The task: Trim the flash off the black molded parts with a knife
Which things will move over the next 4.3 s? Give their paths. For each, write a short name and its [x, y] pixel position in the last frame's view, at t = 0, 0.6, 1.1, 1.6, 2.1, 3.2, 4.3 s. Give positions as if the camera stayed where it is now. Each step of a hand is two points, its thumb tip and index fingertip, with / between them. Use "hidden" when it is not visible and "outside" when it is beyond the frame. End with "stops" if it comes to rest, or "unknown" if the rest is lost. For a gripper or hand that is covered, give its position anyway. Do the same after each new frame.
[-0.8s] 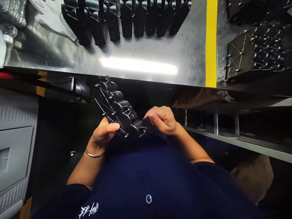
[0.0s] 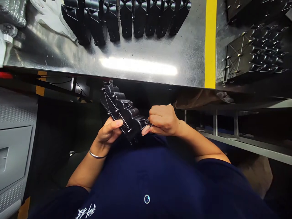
black molded plastic part: [122, 113] [122, 110] [127, 111] [126, 113] [125, 124] [113, 101] hidden
slim metal trimming knife: [157, 119] [159, 111] [156, 105] [158, 102] [160, 100] [147, 112] [137, 118]
left hand: [123, 121]/[127, 110] [124, 120]/[127, 107] [115, 99]/[134, 107] [118, 102]/[133, 112] [127, 116]/[147, 131] [105, 96]/[114, 98] unknown
right hand: [140, 135]/[153, 125] [144, 127]/[142, 112] [143, 106]/[140, 110] [141, 107]/[137, 104] [151, 103]/[141, 95] [144, 112]/[138, 105] [135, 123]/[137, 122]

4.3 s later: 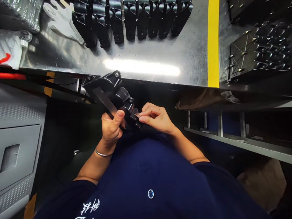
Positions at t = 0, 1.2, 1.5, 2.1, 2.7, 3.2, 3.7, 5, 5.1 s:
black molded plastic part: hidden [122, 107] [125, 108] [114, 109] [120, 107] [125, 113] [129, 116] [122, 105] [122, 106]
slim metal trimming knife: [141, 115] [153, 105] [155, 100] [141, 112] [148, 111] [156, 105] [162, 98] [143, 104] [143, 104]
right hand: [139, 120]/[141, 120] [140, 105]/[141, 108] [140, 101]/[142, 106] [141, 115]/[139, 116] [135, 123]/[146, 113] [140, 113]/[147, 111] [142, 111]/[149, 109] [142, 104]/[139, 110] [143, 105]/[140, 110]

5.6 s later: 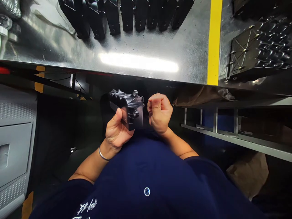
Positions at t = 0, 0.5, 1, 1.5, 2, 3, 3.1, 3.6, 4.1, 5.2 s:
black molded plastic part: [127, 108] [124, 108] [123, 107] [132, 119] [120, 108] [94, 102] [91, 101] [88, 101] [104, 102] [103, 103]
slim metal trimming knife: [141, 105] [142, 106] [145, 106] [158, 86] [143, 110] [141, 111] [141, 109] [138, 112] [152, 94] [142, 106]
left hand: [121, 106]/[122, 107] [118, 107]/[119, 105] [119, 110]/[118, 109] [131, 117]/[128, 120] [119, 106]/[116, 113] [121, 112]/[119, 111] [120, 113]/[116, 111] [120, 114]/[117, 115] [123, 109]/[124, 112] [125, 108]/[125, 110]
right hand: [154, 99]/[147, 104] [144, 108]/[140, 110] [145, 109]/[142, 111] [157, 89]/[151, 95] [142, 113]/[138, 115] [142, 112]/[134, 113] [141, 110]/[135, 110] [140, 114]/[141, 116] [146, 101]/[146, 98] [142, 107]/[142, 111]

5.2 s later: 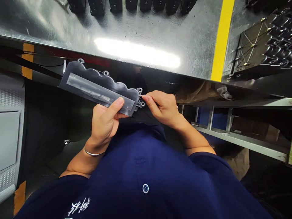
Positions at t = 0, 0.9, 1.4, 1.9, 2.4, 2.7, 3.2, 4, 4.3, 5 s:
black molded plastic part: [100, 89] [121, 101] [123, 101] [126, 101] [127, 101] [140, 111] [124, 110] [132, 125] [133, 125] [150, 123]
slim metal trimming knife: [143, 97] [172, 93] [170, 93] [171, 94] [163, 105] [166, 111] [160, 101] [154, 110] [156, 104] [172, 93]
left hand: [125, 97]/[125, 100] [127, 104]/[126, 105] [130, 106]/[131, 104] [130, 104]/[132, 103] [128, 103]/[123, 106] [123, 98]/[127, 112] [115, 97]/[122, 99] [128, 97]/[126, 118] [128, 96]/[127, 118] [146, 122]/[139, 123]
right hand: [144, 98]/[143, 102] [140, 126]/[148, 105] [142, 124]/[152, 108] [142, 124]/[155, 109] [145, 122]/[139, 102] [144, 121]/[139, 98] [141, 111]/[138, 94] [140, 113]/[138, 113] [142, 106]/[140, 106] [141, 101]/[141, 97]

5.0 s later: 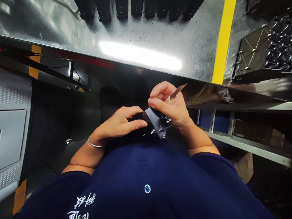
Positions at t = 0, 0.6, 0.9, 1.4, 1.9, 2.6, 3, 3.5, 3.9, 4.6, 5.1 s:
black molded plastic part: [153, 123] [135, 106] [133, 105] [137, 117] [141, 121] [142, 119] [143, 123] [141, 120] [141, 120] [134, 111] [134, 110]
slim metal trimming knife: [174, 94] [159, 99] [151, 89] [155, 109] [157, 115] [160, 119] [157, 119] [164, 113] [158, 117] [163, 101] [163, 102]
left hand: [149, 121]/[143, 123] [130, 102]/[129, 104] [128, 105]/[127, 105] [134, 116]/[130, 115] [140, 120]/[133, 119] [141, 118]/[135, 119] [142, 121]/[135, 121] [140, 119]/[134, 120] [141, 119]/[134, 119] [129, 105]/[129, 110] [132, 104]/[131, 110]
right hand: [145, 101]/[145, 98] [159, 84]/[148, 88] [153, 88]/[147, 97] [149, 131]/[150, 114] [151, 139]/[160, 121] [149, 135]/[164, 124] [150, 140]/[163, 125] [146, 135]/[162, 123] [145, 135]/[159, 122] [140, 120]/[149, 107] [141, 118]/[154, 110]

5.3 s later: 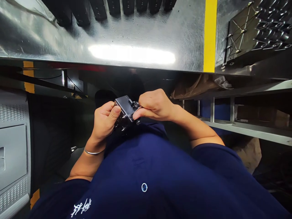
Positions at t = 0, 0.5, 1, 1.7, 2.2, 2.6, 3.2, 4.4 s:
black molded plastic part: [126, 111] [112, 103] [121, 110] [126, 111] [126, 111] [126, 111] [128, 111] [125, 110]
slim metal trimming knife: [142, 107] [137, 97] [155, 92] [154, 95] [142, 99] [142, 99] [145, 103] [142, 102]
left hand: [119, 107]/[121, 111] [98, 100]/[109, 104] [109, 98]/[119, 109] [117, 105]/[123, 111] [118, 105]/[123, 111] [118, 104]/[123, 110] [120, 105]/[125, 110] [117, 106]/[123, 111]
right hand: [132, 120]/[145, 111] [138, 97]/[132, 100] [133, 96]/[132, 98] [133, 119]/[143, 104] [132, 116]/[142, 103] [132, 114]/[144, 103] [134, 114]/[148, 107] [132, 113]/[145, 107]

